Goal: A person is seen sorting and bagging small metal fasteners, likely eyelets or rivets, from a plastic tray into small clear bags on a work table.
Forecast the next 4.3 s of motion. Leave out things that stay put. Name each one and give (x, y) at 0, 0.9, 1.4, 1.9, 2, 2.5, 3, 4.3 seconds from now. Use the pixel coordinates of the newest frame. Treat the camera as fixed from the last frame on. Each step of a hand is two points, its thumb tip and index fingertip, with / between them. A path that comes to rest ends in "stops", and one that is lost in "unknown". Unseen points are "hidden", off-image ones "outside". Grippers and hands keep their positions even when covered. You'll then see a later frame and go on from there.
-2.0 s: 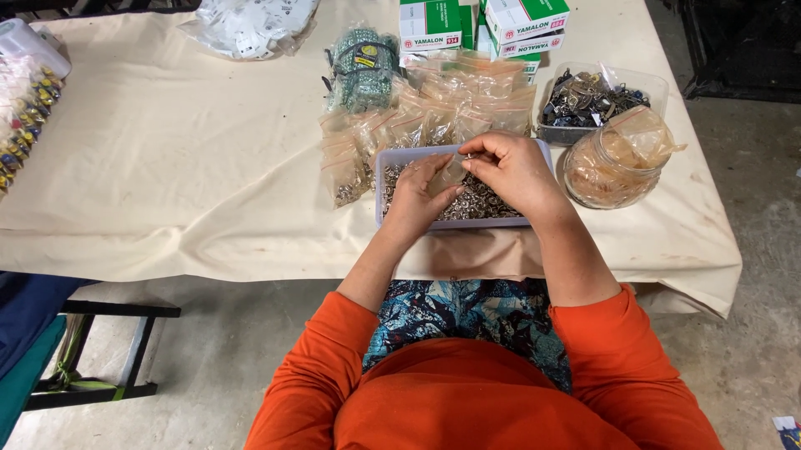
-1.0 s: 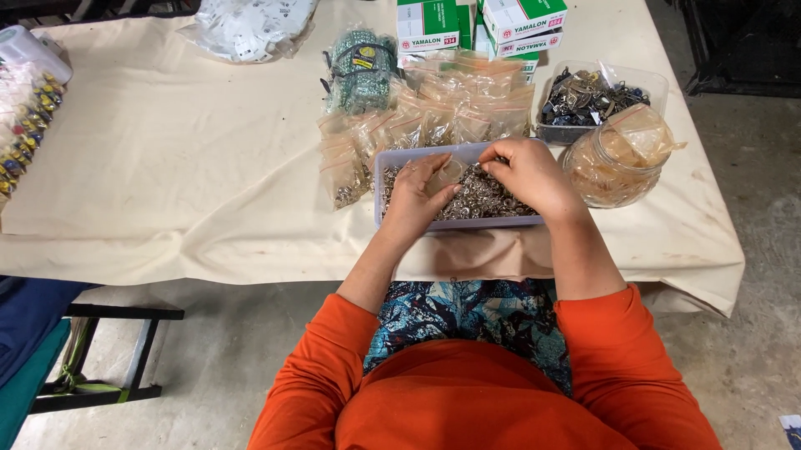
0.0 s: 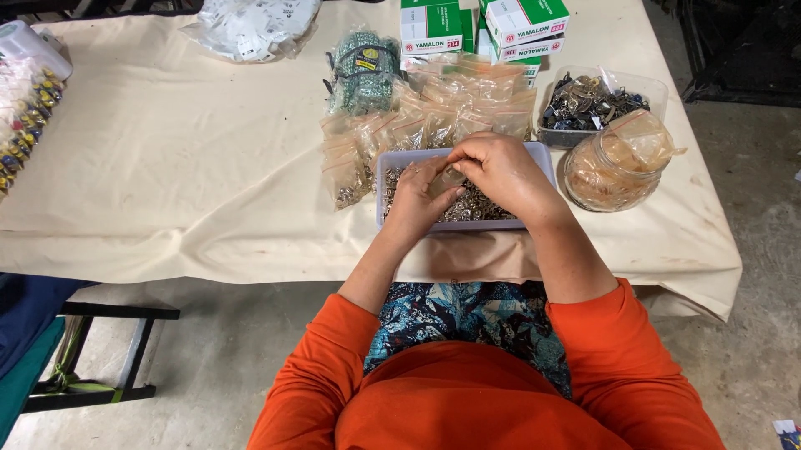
right hand: (456, 162)/(450, 162) (489, 168)/(483, 163) (467, 160)/(459, 153) (479, 216)/(479, 190) (479, 212)/(478, 192) (475, 161)/(470, 161) (457, 162)/(452, 160) (480, 155)/(472, 148)

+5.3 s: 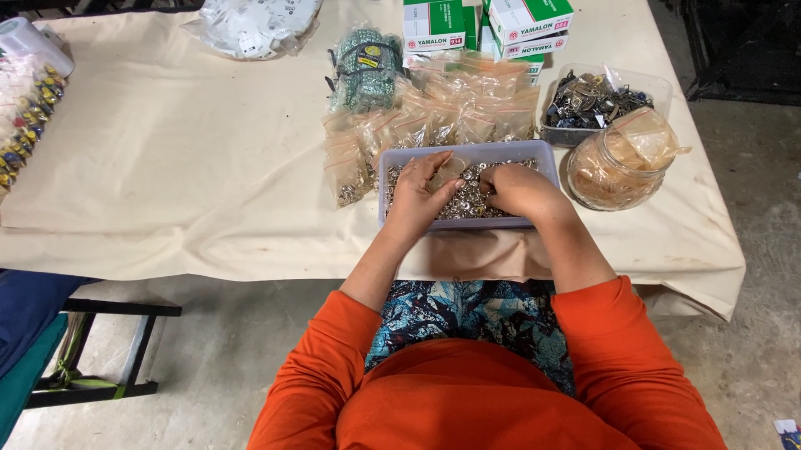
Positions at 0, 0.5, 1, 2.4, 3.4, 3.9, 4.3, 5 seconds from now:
right hand: (490, 203)/(488, 191) (489, 157)/(487, 149) (471, 151)/(461, 143) (486, 158)/(479, 149) (482, 205)/(476, 197) (495, 171)/(488, 160) (469, 157)/(464, 142) (469, 149)/(462, 143)

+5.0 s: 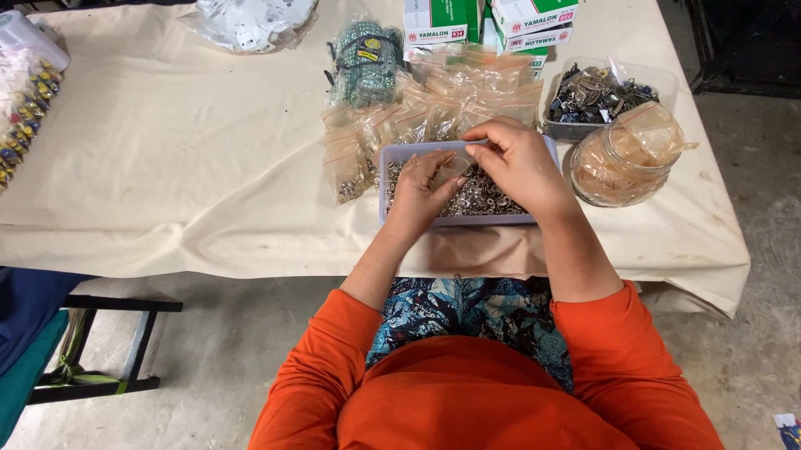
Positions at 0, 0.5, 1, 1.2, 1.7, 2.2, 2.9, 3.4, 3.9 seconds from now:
small clear zip bag with fasteners: (448, 171) hidden hidden hidden (427, 165) (345, 181) (357, 181) stops
small clear zip bag: (655, 131) (655, 131) (655, 131) (655, 131) (655, 131) (655, 131) (655, 131) (682, 115) (503, 176)
left hand: (464, 183)/(454, 154) (498, 152)/(492, 121) (502, 144)/(507, 126) (509, 145)/(504, 117) (444, 139)/(442, 110) (333, 154)/(336, 141) (344, 167)/(352, 144) (336, 158)/(335, 134) (476, 217)/(471, 170)
right hand: (473, 145)/(465, 138) (437, 218)/(438, 161) (442, 200)/(474, 111) (402, 239)/(403, 204) (518, 174)/(537, 122) (531, 198)/(540, 162) (683, 135)/(687, 123) (694, 136)/(699, 124) (531, 206)/(516, 183)

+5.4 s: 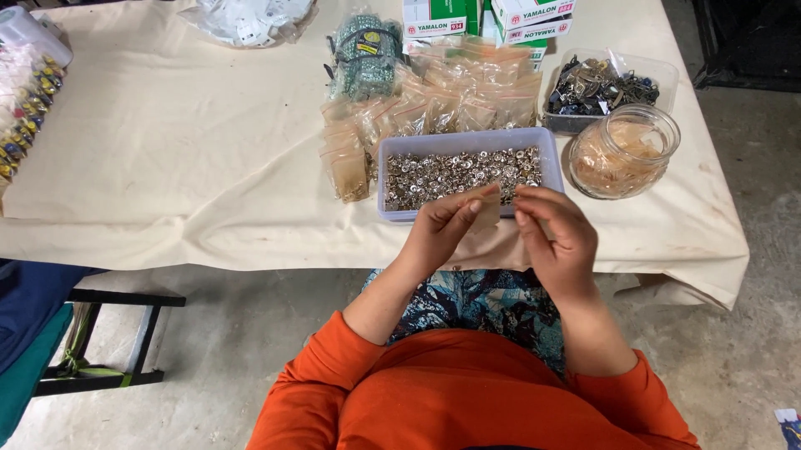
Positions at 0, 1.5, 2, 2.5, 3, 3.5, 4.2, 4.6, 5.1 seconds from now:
small clear zip bag: (488, 210) (470, 267) (437, 226) (431, 216) (418, 173) (458, 164) stops
left hand: (488, 203)/(500, 195) (474, 284)/(491, 265) (439, 234)/(450, 202) (432, 218)/(437, 184) (428, 181)/(419, 143) (470, 178)/(463, 141) (471, 182)/(465, 147) (464, 170)/(457, 135) (468, 175)/(463, 140)
right hand: (521, 212)/(515, 205) (486, 282)/(472, 280) (540, 168)/(533, 167) (493, 184)/(486, 177) (482, 196)/(468, 174) (503, 171)/(497, 162) (479, 159)/(468, 144) (484, 192)/(480, 181) (503, 148)/(495, 145)

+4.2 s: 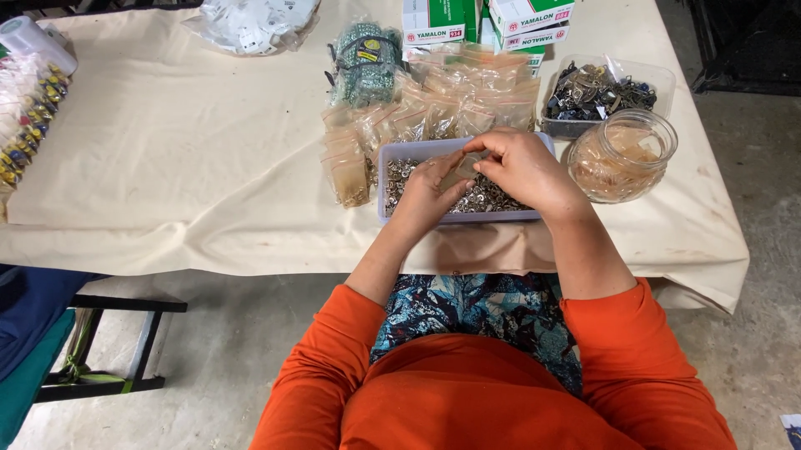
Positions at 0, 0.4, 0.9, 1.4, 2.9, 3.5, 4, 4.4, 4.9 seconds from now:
left hand: (471, 187)/(465, 153) (464, 176)/(457, 141) (468, 180)/(463, 145) (469, 180)/(464, 147) (467, 177)/(460, 144) (468, 177)/(462, 145) (460, 171)/(454, 138) (464, 176)/(460, 145) (469, 178)/(464, 146)
right hand: (479, 164)/(468, 150) (484, 197)/(480, 186) (502, 153)/(495, 150) (477, 149)/(469, 143) (494, 150)/(489, 140) (476, 147)/(468, 142) (479, 207)/(479, 192) (498, 164)/(493, 159) (486, 147)/(480, 141)

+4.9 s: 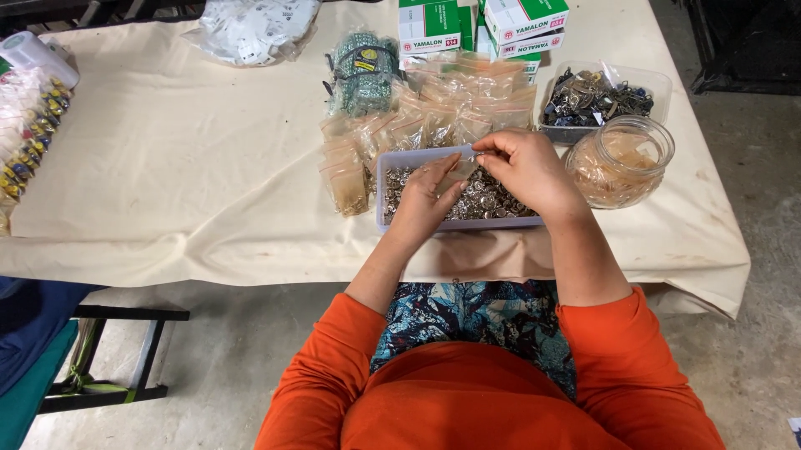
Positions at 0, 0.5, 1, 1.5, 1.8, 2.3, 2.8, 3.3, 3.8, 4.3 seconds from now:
small clear zip bag: (456, 175) (453, 174) (453, 174) (453, 174) (453, 172) (436, 163) (440, 165) (450, 173) stops
left hand: (466, 186)/(460, 155) (463, 185)/(457, 154) (462, 183)/(457, 153) (462, 183)/(457, 153) (463, 184)/(458, 154) (443, 167)/(433, 138) (451, 173)/(442, 142) (459, 183)/(453, 152) stops
right hand: (482, 156)/(476, 150) (476, 159)/(469, 153) (487, 186)/(483, 180) (487, 153)/(481, 142) (476, 162)/(467, 155) (442, 214)/(436, 195) (489, 184)/(486, 183) (493, 170)/(487, 155) (478, 160)/(475, 150) (478, 154)/(466, 151)

